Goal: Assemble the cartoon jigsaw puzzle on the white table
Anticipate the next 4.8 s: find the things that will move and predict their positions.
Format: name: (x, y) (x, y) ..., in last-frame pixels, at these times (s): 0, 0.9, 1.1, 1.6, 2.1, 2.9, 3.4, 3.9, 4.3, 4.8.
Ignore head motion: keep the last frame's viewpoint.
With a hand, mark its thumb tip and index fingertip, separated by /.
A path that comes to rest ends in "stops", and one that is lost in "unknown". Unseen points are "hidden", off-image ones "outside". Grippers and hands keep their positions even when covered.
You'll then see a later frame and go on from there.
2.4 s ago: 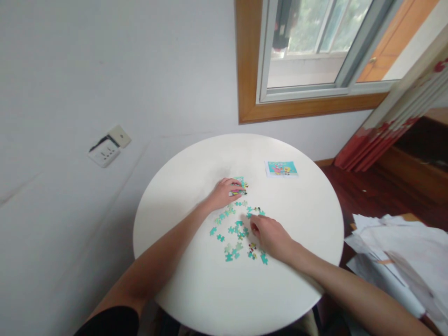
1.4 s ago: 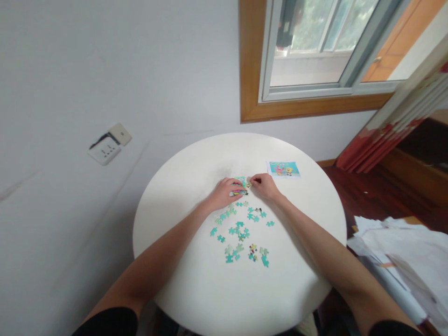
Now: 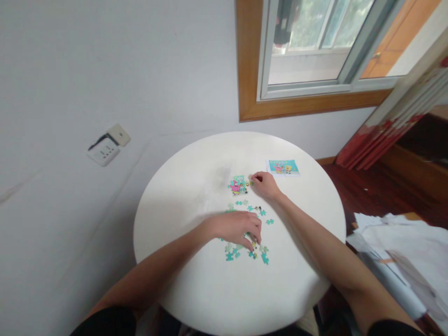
yellow and black puzzle piece: (255, 245) (249, 215) (244, 189) (242, 187) (247, 185) stops
left hand: (254, 251)/(259, 249) (255, 220)/(256, 223) (245, 194)/(246, 195) (242, 190)/(242, 186) (237, 191)/(248, 190) (238, 192)/(246, 189) (242, 193)/(250, 189) (244, 196)/(249, 192) (250, 262)/(256, 257) (251, 257)/(255, 259)
right hand: (254, 179)/(251, 181) (254, 179)/(251, 181) (253, 179)/(249, 181) (243, 189)/(240, 189) (249, 184)/(249, 186) (254, 179)/(252, 181) stops

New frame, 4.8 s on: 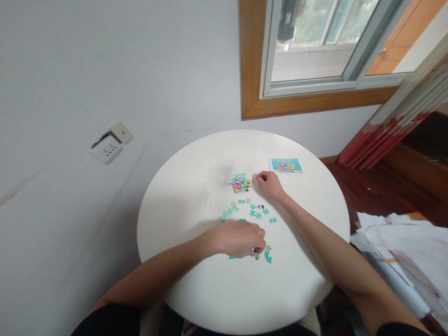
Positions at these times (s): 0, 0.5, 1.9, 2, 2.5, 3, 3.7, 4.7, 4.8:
teal and yellow puzzle piece: (257, 255) (255, 256) (251, 183) stops
left hand: (253, 255)/(258, 257) (254, 252)/(254, 257) (244, 189)/(252, 186) (243, 190)/(252, 185) (244, 190)/(252, 186) (243, 189)/(252, 186) (243, 190)/(252, 186) (240, 184)/(246, 180) (239, 183)/(241, 178)

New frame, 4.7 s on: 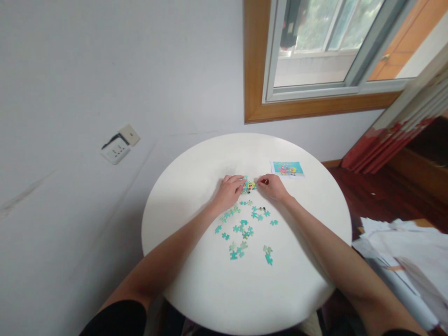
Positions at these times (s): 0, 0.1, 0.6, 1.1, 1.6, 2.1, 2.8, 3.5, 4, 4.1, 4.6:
teal puzzle piece: (243, 203) (243, 203) (243, 203) (243, 203) (243, 203) (243, 203) (243, 203) (247, 189) hidden hidden hidden
left hand: (243, 187)/(248, 182) (241, 185)/(243, 180) (240, 191)/(241, 182) (244, 195)/(246, 186) (240, 213)/(241, 217) (232, 197)/(230, 200) (242, 205)/(244, 206) (246, 191)/(246, 191) (248, 192)/(254, 186) (250, 194)/(256, 187) (251, 197)/(255, 188)
right hand: (259, 183)/(257, 185) (259, 184)/(257, 185) (257, 188)/(254, 183) (257, 184)/(255, 181) (260, 181)/(258, 182) (261, 181)/(258, 182) (260, 182)/(258, 184) (248, 187)/(246, 187) (257, 178)/(256, 177) (256, 177)/(255, 177) (253, 178)/(251, 178)

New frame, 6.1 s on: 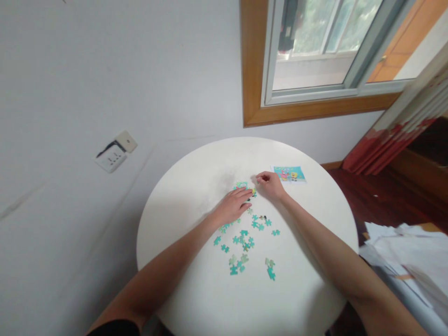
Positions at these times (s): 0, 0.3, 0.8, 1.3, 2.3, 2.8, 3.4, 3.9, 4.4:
pale green puzzle piece: (255, 178) (264, 183) (268, 186) (258, 193) hidden hidden hidden hidden hidden
green patterned puzzle piece: (246, 246) (246, 246) (246, 246) (246, 246) (238, 241) (237, 238) (258, 191) stops
left hand: (251, 205)/(256, 194) (251, 204)/(256, 194) (250, 202)/(256, 193) (245, 194)/(250, 192) (242, 192)/(247, 193) (244, 196)/(250, 193) (248, 204)/(255, 196) stops
right hand: (257, 180)/(256, 179) (263, 183)/(263, 184) (267, 183)/(267, 186) (264, 198)/(258, 199) (250, 248)/(246, 251) (248, 241)/(240, 245) (260, 189)/(260, 192) (258, 190)/(260, 194) (267, 183)/(264, 185)

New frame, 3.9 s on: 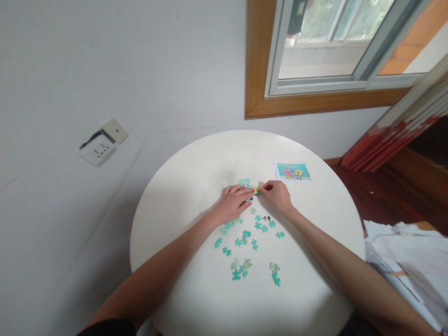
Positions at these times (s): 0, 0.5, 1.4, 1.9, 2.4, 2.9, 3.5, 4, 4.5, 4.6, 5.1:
left hand: (251, 203)/(259, 194) (251, 203)/(258, 195) (251, 203)/(258, 194) (255, 205)/(262, 195) (254, 205)/(261, 195) (254, 204)/(261, 195) (249, 197)/(257, 190) (244, 245)/(243, 236) (242, 243)/(244, 243) (243, 243)/(247, 242) (243, 244)/(246, 245)
right hand: (261, 188)/(263, 192) (271, 181)/(267, 183) (263, 182)/(261, 177) (262, 184)/(259, 181) (260, 186)/(256, 183) (263, 186)/(261, 187) stops

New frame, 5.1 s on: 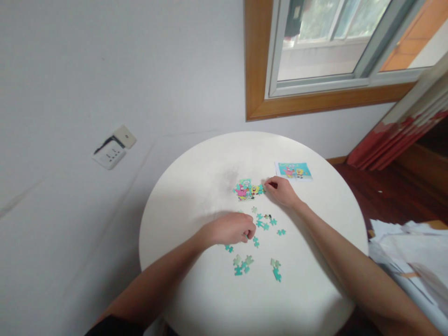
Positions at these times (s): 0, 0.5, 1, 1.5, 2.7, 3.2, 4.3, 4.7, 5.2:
black and cream puzzle piece: (268, 217) (268, 217) (266, 215) (260, 197) (256, 196) stops
light green puzzle piece: hidden hidden hidden hidden hidden hidden (240, 214) (239, 212) (228, 197)
left hand: (245, 241)/(248, 242) (247, 200)/(249, 204) (246, 197)/(249, 198) (246, 200)/(255, 198) (249, 202)/(256, 196) (250, 199)/(256, 192) (240, 209)/(241, 209) (238, 214)/(240, 212) (229, 196)/(229, 197)
right hand: (268, 186)/(265, 188) (267, 203)/(266, 205) (270, 214)/(266, 215) (265, 199)/(260, 200) (270, 186)/(265, 186) (274, 184)/(269, 184) (265, 195)/(261, 199) stops

